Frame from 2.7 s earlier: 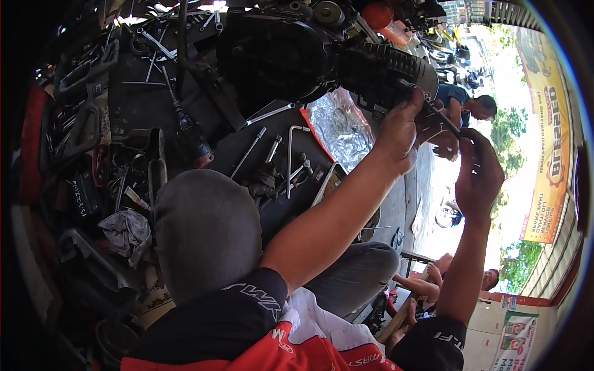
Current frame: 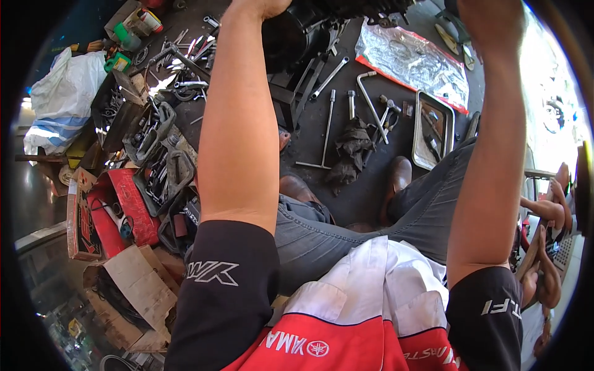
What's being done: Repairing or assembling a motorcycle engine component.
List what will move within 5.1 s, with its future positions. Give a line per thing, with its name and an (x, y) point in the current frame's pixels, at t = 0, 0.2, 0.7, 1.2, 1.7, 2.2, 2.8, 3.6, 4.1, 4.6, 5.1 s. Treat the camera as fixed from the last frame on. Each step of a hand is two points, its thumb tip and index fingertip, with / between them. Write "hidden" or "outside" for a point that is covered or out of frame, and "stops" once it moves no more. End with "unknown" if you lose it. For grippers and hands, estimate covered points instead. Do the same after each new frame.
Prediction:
black motorcycle engine: (311, 23) (311, 23) (311, 23) (311, 23) (311, 23) (311, 23) (307, 6) stops
metal kick-start lever: (200, 70) (200, 70) (200, 70) (200, 70) (200, 70) (199, 65) (194, 61) (189, 60) (193, 62) (191, 62) (185, 60)
dark slim metal tool: hidden hidden outside outside (303, 180) hidden hidden hidden hidden hidden hidden
left hand: outside outside outside (395, 3)/outside (293, 185)/(290, 179) (201, 84)/(182, 82) (187, 47)/(188, 60) (187, 47)/(191, 61) (191, 42)/(184, 61) (196, 37)/(193, 57) (194, 35)/(193, 51)

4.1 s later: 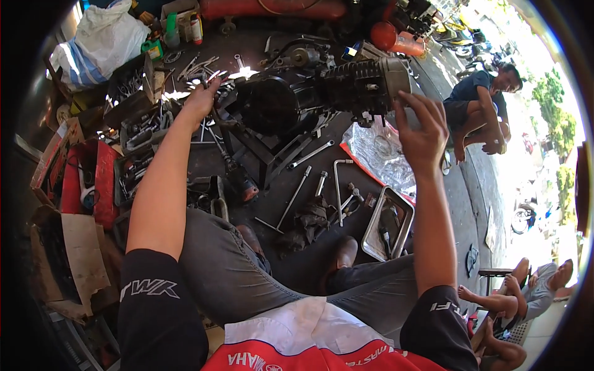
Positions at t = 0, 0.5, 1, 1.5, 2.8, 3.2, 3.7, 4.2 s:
black motorcycle engine: (317, 90) (317, 90) (317, 90) (317, 90) (317, 90) (317, 90) (309, 96) (325, 108)
metal kick-start lever: (212, 96) (211, 95) (208, 91) (210, 97) (209, 105) (203, 87) (207, 88) (223, 58)
left hand: (217, 77)/(205, 88) (224, 75)/(213, 89) (223, 74)/(215, 85) (218, 86)/(206, 96) (207, 126)/(198, 125) (194, 66)/(203, 78) (199, 63)/(200, 74) (232, 32)/(236, 50)
right hand: (398, 106)/(400, 94) (381, 81)/(379, 73) (360, 57)/(358, 46) (374, 13)/outside (394, 110)/(403, 109) (429, 34)/(450, 35) (395, 64)/(396, 64) (407, 129)/(417, 126)

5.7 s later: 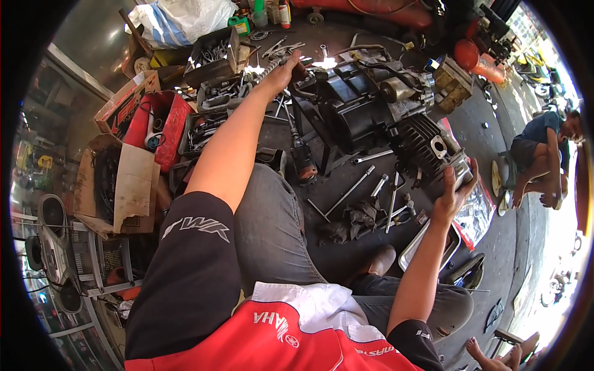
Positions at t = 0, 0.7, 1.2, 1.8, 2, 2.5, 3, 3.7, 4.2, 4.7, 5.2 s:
black motorcycle engine: (381, 116) (379, 118) (383, 119) (385, 117) (385, 114) (386, 120) (377, 120) (380, 119) (366, 137) (403, 138) (406, 132)
metal kick-start lever: (290, 70) (288, 72) (292, 75) (297, 79) (289, 78) (273, 77) (288, 85) (277, 92) (274, 95) (244, 74) (244, 69)
left hand: (299, 51)/(305, 70) (300, 81)/(298, 77) (302, 98)/(300, 84) (303, 91)/(300, 86) (295, 91)/(295, 84) (253, 62)/(254, 57) (292, 69)/(291, 73) (272, 73)/(276, 86) (271, 63)/(274, 73) (253, 55)/(254, 60) (254, 50)/(254, 57)
right hand: (451, 167)/(472, 160) (462, 168)/(469, 162) (464, 176)/(464, 164) (466, 177)/(461, 165) (467, 171)/(470, 164) (468, 168)/(471, 162) (462, 170)/(466, 165) (462, 161)/(466, 150) (465, 153)/(462, 145) (477, 185)/(479, 158) (476, 181)/(478, 151)

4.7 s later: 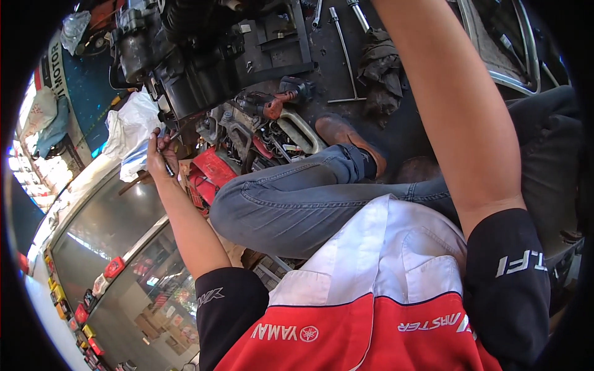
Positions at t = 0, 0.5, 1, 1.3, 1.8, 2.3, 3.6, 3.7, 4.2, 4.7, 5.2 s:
black motorcycle engine: (190, 46) (183, 45) (178, 54) (158, 38) (216, 16) (185, 29) (166, 83) (169, 81) (191, 66) (186, 76) (186, 76)
metal kick-start lever: (167, 139) (162, 143) (169, 131) (193, 124) (204, 121) (228, 132) (226, 193) (224, 187) (188, 108) (190, 129) (161, 144)
left hand: (151, 133)/(158, 128) (147, 134)/(154, 129) (149, 128)/(156, 123) (156, 123)/(165, 119) (154, 71)/(182, 59) (163, 59)/(190, 38) (150, 119)/(171, 98) (151, 116)/(171, 98) (163, 108)/(186, 92) (162, 166)/(153, 153) (144, 171)/(136, 164)

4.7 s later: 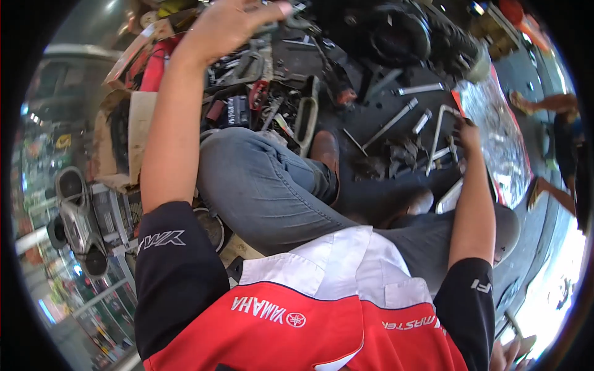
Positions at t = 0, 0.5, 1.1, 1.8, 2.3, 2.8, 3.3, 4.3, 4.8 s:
metal kick-start lever: (277, 17) outside (234, 3) (300, 23) (297, 30) (300, 31) (293, 28) outside outside
silver hex key: hidden hidden (412, 154) (398, 133) (353, 29) (339, 30) (320, 35) (370, 154) (298, 115)
dark greasy rag: (392, 160) (395, 157) (386, 166) (368, 164) stops
left hand: (283, 5)/outside outside (383, 175)/(391, 159) outside outside outside outside outside (288, 99)/(294, 103)
right hand: (457, 115)/(456, 117) (386, 168)/(396, 149) (400, 152)/(404, 154) (400, 144)/(404, 141) (369, 50)/(369, 52) (349, 44)/(349, 55) (326, 27)/(311, 41) (380, 163)/(377, 161) (310, 125)/(307, 118)

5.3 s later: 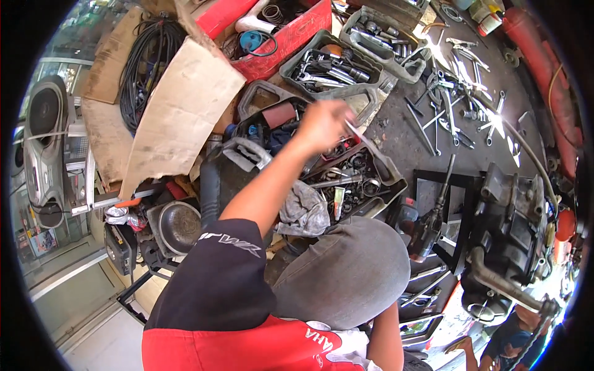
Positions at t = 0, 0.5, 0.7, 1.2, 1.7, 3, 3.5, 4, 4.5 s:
metal kick-start lever: (510, 292) (510, 292) (510, 292) (510, 292) (510, 292) (510, 292) (537, 268) (486, 262) (495, 263)
silver hex key: hidden hidden hidden hidden hidden (416, 332) (459, 307) (466, 307) (466, 305)
left hand: (348, 114)/(347, 120) (302, 64)/(298, 63) (305, 57)/(304, 55) (320, 52)/(324, 49) (333, 42)/(332, 36) (423, 323)/(435, 319) (538, 308)/(545, 280) (555, 265)/(544, 262) (555, 262)/(549, 259)
right hand: (377, 245)/(380, 238) (388, 270)/(389, 265) (390, 274)/(389, 270) (391, 286)/(389, 283) (392, 294)/(389, 290) (418, 346)/(402, 325) (461, 309)/(448, 302) (473, 306)/(461, 302) (484, 300)/(474, 296)

